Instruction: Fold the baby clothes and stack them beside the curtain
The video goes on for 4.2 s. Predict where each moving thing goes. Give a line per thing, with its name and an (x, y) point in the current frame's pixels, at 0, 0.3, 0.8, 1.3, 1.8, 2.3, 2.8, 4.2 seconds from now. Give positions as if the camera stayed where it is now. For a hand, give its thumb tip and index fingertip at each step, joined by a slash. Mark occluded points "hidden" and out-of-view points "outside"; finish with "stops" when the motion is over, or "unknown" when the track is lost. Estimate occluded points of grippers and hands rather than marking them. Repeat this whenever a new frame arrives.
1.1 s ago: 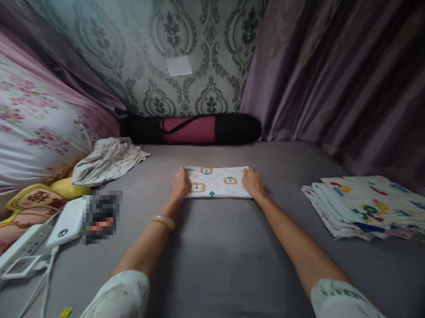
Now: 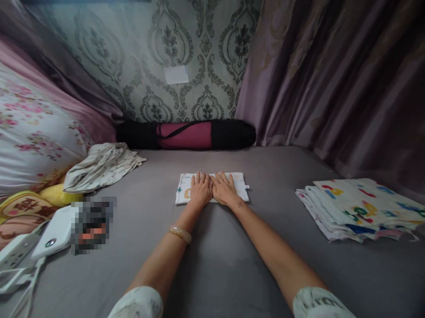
left hand: (212, 183)/(210, 176) (212, 184)/(208, 176) (212, 187)/(210, 178) (202, 183)/(196, 175) (195, 183)/(187, 177) (189, 183)/(184, 177) (193, 183)/(191, 179) (175, 180)/(178, 175)
right hand: (213, 186)/(211, 177) (213, 186)/(211, 177) (214, 187)/(213, 177) (219, 185)/(220, 175) (224, 183)/(231, 174) (230, 182)/(235, 174) (221, 183)/(225, 174) (194, 183)/(200, 173)

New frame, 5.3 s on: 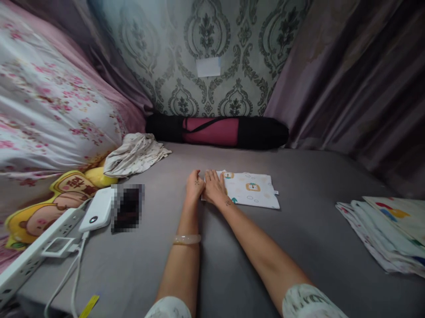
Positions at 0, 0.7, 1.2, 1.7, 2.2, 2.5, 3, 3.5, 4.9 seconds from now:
left hand: (198, 177)/(200, 171) (203, 177)/(207, 170) (230, 183)/(232, 175) (232, 186)/(229, 176) (216, 190)/(211, 182) (173, 211)/(167, 202) (142, 215)/(128, 210) (168, 202)/(164, 202) (229, 182)/(224, 174)
right hand: (204, 184)/(206, 172) (215, 183)/(220, 173) (234, 182)/(235, 173) (240, 186)/(241, 176) (250, 184)/(254, 176) (249, 183)/(253, 176) (248, 183)/(253, 176) (249, 183)/(253, 176) (244, 184)/(247, 175)

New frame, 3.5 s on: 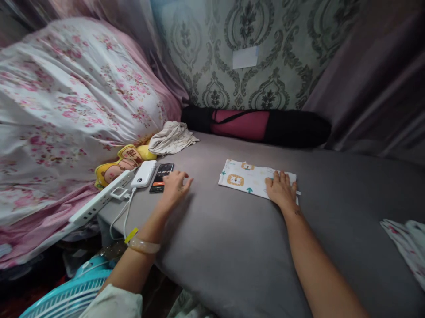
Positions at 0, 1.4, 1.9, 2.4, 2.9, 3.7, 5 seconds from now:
white baby garment with orange lion print: (257, 180) (254, 181) (254, 182) (253, 181) (254, 182) (254, 182) (257, 191)
left hand: (190, 180)/(187, 180) (247, 174)/(243, 166) (240, 170)/(235, 163) (239, 169)/(234, 163) (254, 175)/(252, 168) (236, 166)/(234, 166) (219, 197)/(231, 196)
right hand: (268, 178)/(275, 173) (262, 178)/(268, 171) (277, 178)/(284, 174) (274, 178)/(281, 172) (256, 176)/(258, 169) (278, 176)/(273, 174) (299, 223)/(280, 211)

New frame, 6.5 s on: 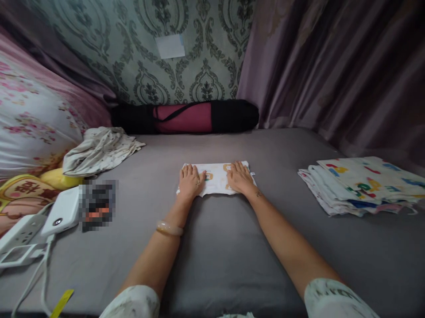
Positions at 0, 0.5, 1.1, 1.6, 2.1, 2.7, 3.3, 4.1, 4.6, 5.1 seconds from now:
left hand: (204, 172)/(195, 167) (197, 172)/(188, 167) (195, 172)/(192, 167) (192, 171)/(191, 167) (182, 169)/(185, 163) (173, 170)/(177, 163) (173, 170)/(177, 163) (179, 167)/(183, 160) (203, 173)/(206, 168) (215, 180)/(212, 170)
right hand: (229, 172)/(232, 164) (232, 170)/(236, 163) (233, 170)/(238, 163) (223, 174)/(225, 166) (208, 175)/(214, 166) (196, 176)/(202, 166) (187, 175)/(193, 166) (188, 170)/(191, 163) (206, 172)/(207, 165) (223, 173)/(224, 166)

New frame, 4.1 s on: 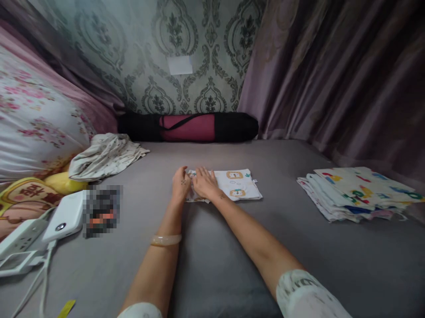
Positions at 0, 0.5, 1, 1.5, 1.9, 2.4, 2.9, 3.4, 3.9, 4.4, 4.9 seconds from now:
white baby garment with orange lion print: (222, 185) (221, 186) (220, 186) (220, 186) (220, 185) (220, 186) (221, 185) (219, 186) (217, 186) (242, 180) (358, 169)
left hand: (184, 173)/(188, 167) (207, 179)/(210, 175) (218, 186)/(215, 178) (206, 181)/(200, 175) (201, 179)/(195, 174) (221, 187)/(215, 178) (196, 182)/(192, 178) (193, 184)/(189, 188) unknown
right hand: (193, 177)/(196, 170) (210, 179)/(210, 172) (226, 180)/(226, 173) (236, 177)/(240, 171) (239, 177)/(243, 171) (223, 185)/(225, 175) (247, 177)/(242, 175) (247, 182)/(252, 187) (245, 185)/(246, 184) (273, 177)/(273, 172) (397, 160)/(394, 154)

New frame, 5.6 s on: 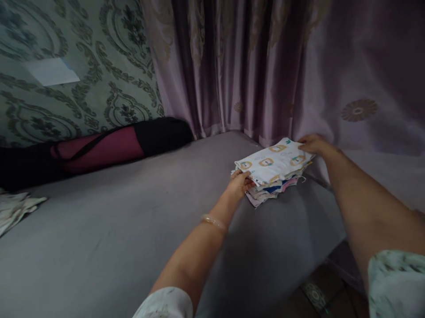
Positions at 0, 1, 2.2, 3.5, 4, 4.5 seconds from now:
white baby garment with orange lion print: (274, 162) (274, 161) hidden (233, 174) stops
cream baby garment with small print: (12, 210) (12, 210) outside (75, 201) (73, 210) (78, 222)
left hand: (251, 171)/(249, 169) (169, 208)/(169, 203) outside (72, 165)/(78, 165) (101, 182)/(93, 166) (71, 205)/(82, 179)
right hand: (299, 147)/(297, 145) (256, 157)/(259, 154) (125, 227)/(122, 227) (115, 195)/(126, 188) (92, 210)/(87, 205) (139, 189)/(128, 171)

